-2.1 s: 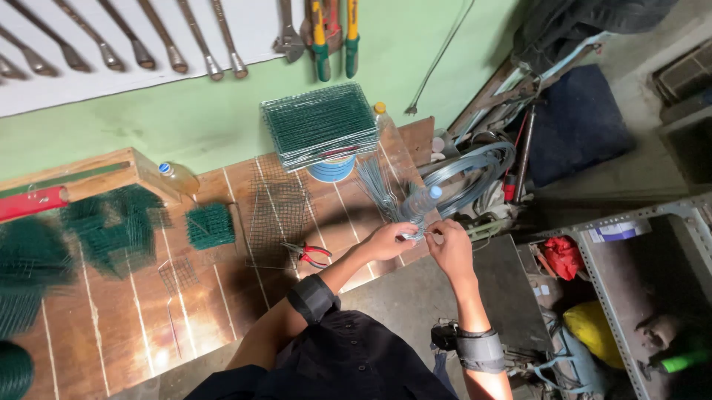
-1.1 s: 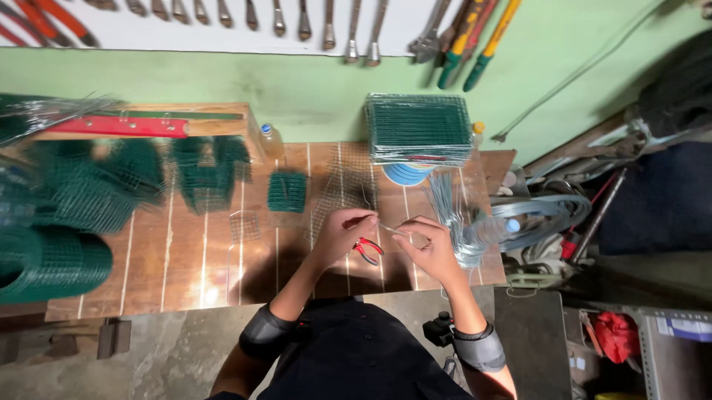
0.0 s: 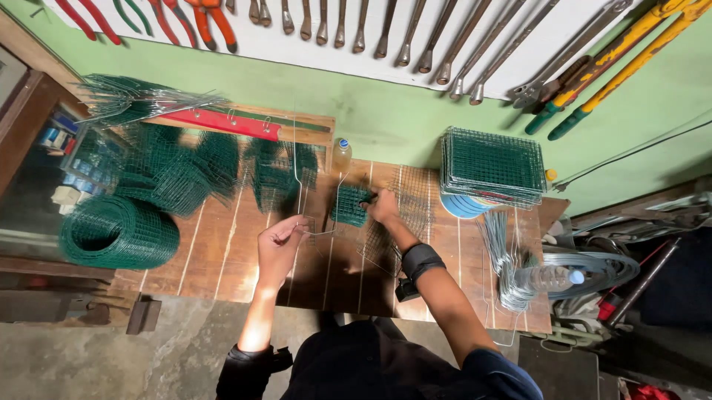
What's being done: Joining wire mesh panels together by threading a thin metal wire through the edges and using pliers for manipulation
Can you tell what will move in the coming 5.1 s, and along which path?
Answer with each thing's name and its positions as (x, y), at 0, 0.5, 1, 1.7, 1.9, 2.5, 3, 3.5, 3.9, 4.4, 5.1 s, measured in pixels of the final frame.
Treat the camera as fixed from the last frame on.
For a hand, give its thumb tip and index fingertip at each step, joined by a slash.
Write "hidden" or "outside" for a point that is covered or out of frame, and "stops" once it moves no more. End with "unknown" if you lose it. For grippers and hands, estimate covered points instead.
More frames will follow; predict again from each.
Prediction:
bent silver wire frame: (303, 226) (315, 219) (318, 224) (330, 224) (341, 220) (382, 211) (395, 216) (405, 214) (412, 209) (416, 215) (397, 219)
small green wire mesh panel: (354, 204) (365, 201) (368, 201) (421, 202) (427, 206) (427, 195) (432, 207) (430, 206) (441, 206) (444, 214) (423, 210)
left hand: (300, 227)/(302, 216) (313, 224)/(315, 213) (319, 228)/(321, 216) (331, 231)/(330, 214) (344, 228)/(339, 203) (383, 218)/(384, 195) (391, 217)/(393, 195) (413, 225)/(409, 193) (444, 230)/(421, 194) (450, 234)/(424, 193) (430, 227)/(413, 189)
right hand: (361, 205)/(368, 188) (373, 205)/(380, 185) (379, 189)/(388, 175) (424, 188)/(428, 183) (427, 213)/(434, 213) (435, 227)/(435, 213) (438, 228)/(462, 193) (447, 226)/(469, 196) (451, 225)/(474, 197) (468, 224)/(478, 211) (446, 224)/(455, 210)

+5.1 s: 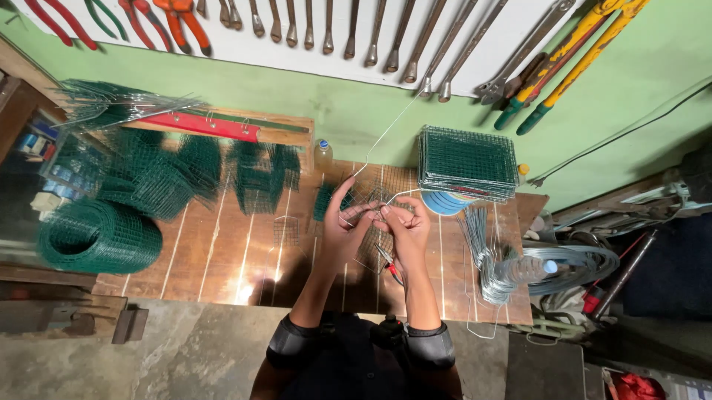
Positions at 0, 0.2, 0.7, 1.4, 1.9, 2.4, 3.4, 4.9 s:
small green wire mesh panel: (365, 199) (361, 199) (357, 197) (361, 198) (366, 196) (371, 196) (372, 202) (378, 205)
left hand: (370, 214)/(354, 179) (366, 214)/(349, 178) (358, 218)/(343, 177) (367, 219)/(347, 177) (375, 218)/(354, 177) (383, 216)/(361, 176) (382, 217)/(361, 179) (394, 222)/(374, 188)
right hand: (387, 212)/(397, 198) (396, 204)/(397, 193) (391, 206)/(388, 199) (390, 213)/(395, 194) (399, 209)/(401, 193) (405, 209)/(407, 192) (406, 210)/(409, 197) (411, 213)/(420, 212)

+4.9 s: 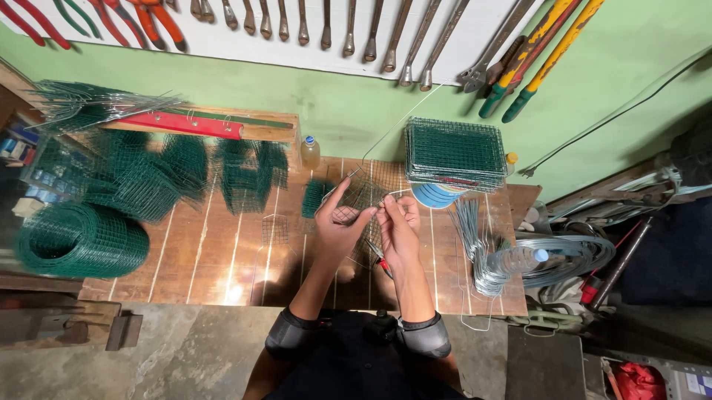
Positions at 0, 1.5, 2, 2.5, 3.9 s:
small red-handled pliers: (383, 263) (383, 263) (378, 255) (391, 246) (385, 221)
left hand: (371, 210)/(350, 177) (362, 211)/(338, 179) (353, 209)/(325, 176) (348, 211)/(325, 179) (358, 217)/(337, 183)
right hand: (390, 201)/(399, 200) (396, 196)/(400, 194) (374, 270)/(383, 241) (385, 256)/(384, 248) (382, 213)/(379, 213)

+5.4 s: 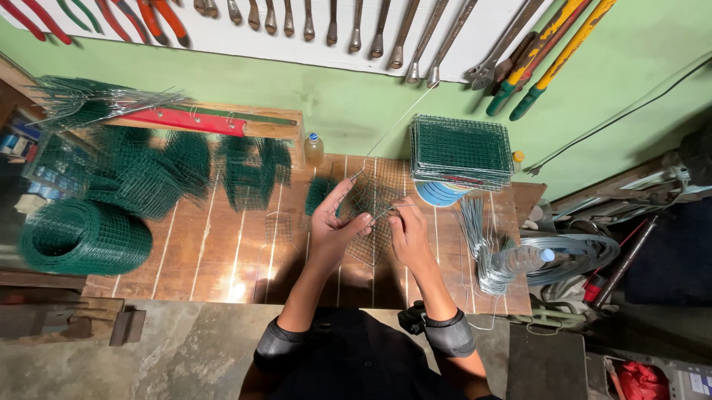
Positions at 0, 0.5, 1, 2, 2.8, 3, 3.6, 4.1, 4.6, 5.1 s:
bent silver wire frame: (339, 200) (344, 199) (329, 197) (361, 212) (362, 212) (362, 213) (335, 201) (347, 200) stops
small red-handled pliers: (398, 214) (403, 209) (397, 215) (389, 229) (389, 231) (389, 231) (393, 227) (399, 224) (401, 224) (406, 220)
left hand: (365, 217)/(350, 182) (366, 219)/(357, 185) (367, 214)/(346, 180) (370, 217)/(367, 210) (371, 220)/(368, 211) (370, 219)/(369, 211) (367, 223)/(346, 187) (370, 225)/(352, 181) stops
right hand: (391, 214)/(392, 208) (392, 214)/(397, 205) (393, 212)/(392, 208) (397, 210)/(383, 223) (394, 212)/(383, 228) (395, 212)/(382, 226) (394, 220)/(385, 231) (395, 225)/(392, 215) (394, 226)/(394, 215) (395, 224)/(398, 214)

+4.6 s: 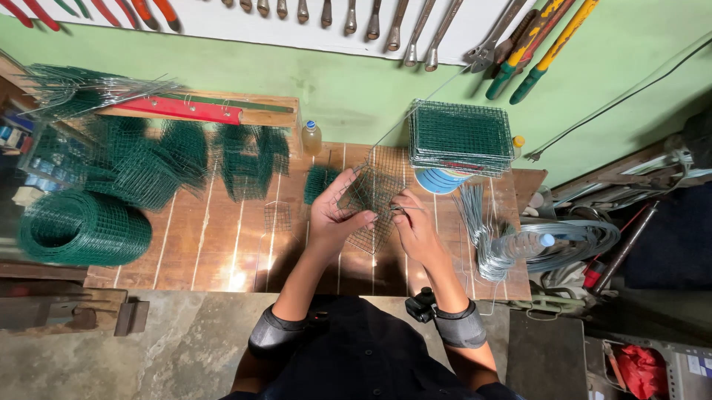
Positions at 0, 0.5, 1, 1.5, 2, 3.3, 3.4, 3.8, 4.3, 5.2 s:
small green wire mesh panel: (368, 193) (371, 196) (375, 198) (368, 188) (373, 187) (373, 174) (372, 175) (372, 174) (366, 168) (365, 170)
small red-handled pliers: (400, 212) (406, 208) (411, 209) (414, 211) (412, 204) (408, 177) (408, 177) (409, 175) (400, 196) (404, 198)
left hand: (369, 215)/(351, 170) (369, 218)/(355, 171) (373, 222)/(363, 174) (369, 212)/(349, 169) (355, 196)/(352, 176) (365, 197)/(354, 182) (366, 199)/(355, 182) (368, 198)/(357, 184) (364, 192)/(350, 177) (366, 191)/(354, 177)
right hand: (393, 214)/(393, 204) (395, 213)/(397, 202) (401, 212)/(400, 203) (392, 213)/(405, 199) (402, 193)/(402, 204) (398, 169)/(398, 180) (397, 169)/(398, 181) (398, 168)/(399, 182) (382, 189)/(380, 190) (385, 191)/(386, 196)

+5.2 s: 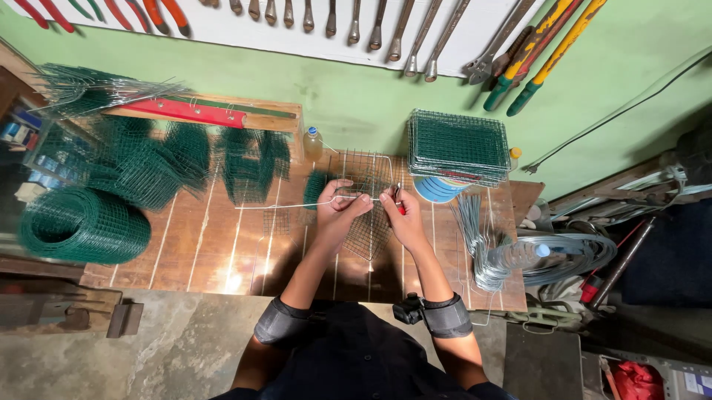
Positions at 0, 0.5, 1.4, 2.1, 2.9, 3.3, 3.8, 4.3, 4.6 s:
bent silver wire frame: (352, 198) (352, 197) (354, 201) (350, 200) (344, 199) (341, 198) (336, 198) (324, 196) (314, 194)
small green wire mesh panel: (363, 177) (362, 174) (366, 176) (357, 175) (350, 174) (347, 172) (344, 175) (331, 174) (322, 171)
small red-handled pliers: (400, 204) (400, 208) (409, 207) (381, 205) (373, 203) (373, 202) (370, 204) (360, 202) (349, 199)
left hand: (364, 196)/(353, 183) (365, 195)/(353, 181) (371, 200)/(357, 179) (367, 197)/(351, 186) (360, 193)/(344, 188) (358, 191)/(342, 186) (355, 195)/(337, 189) (344, 192)/(327, 184) (334, 189)/(317, 184)
right hand: (382, 198)/(383, 202) (381, 204)/(381, 204) (383, 206)/(387, 198) (381, 208)/(373, 210) (374, 201)/(364, 206) (372, 199)/(365, 208) (369, 204)/(364, 210) (357, 202)/(353, 208) (347, 199)/(345, 209)

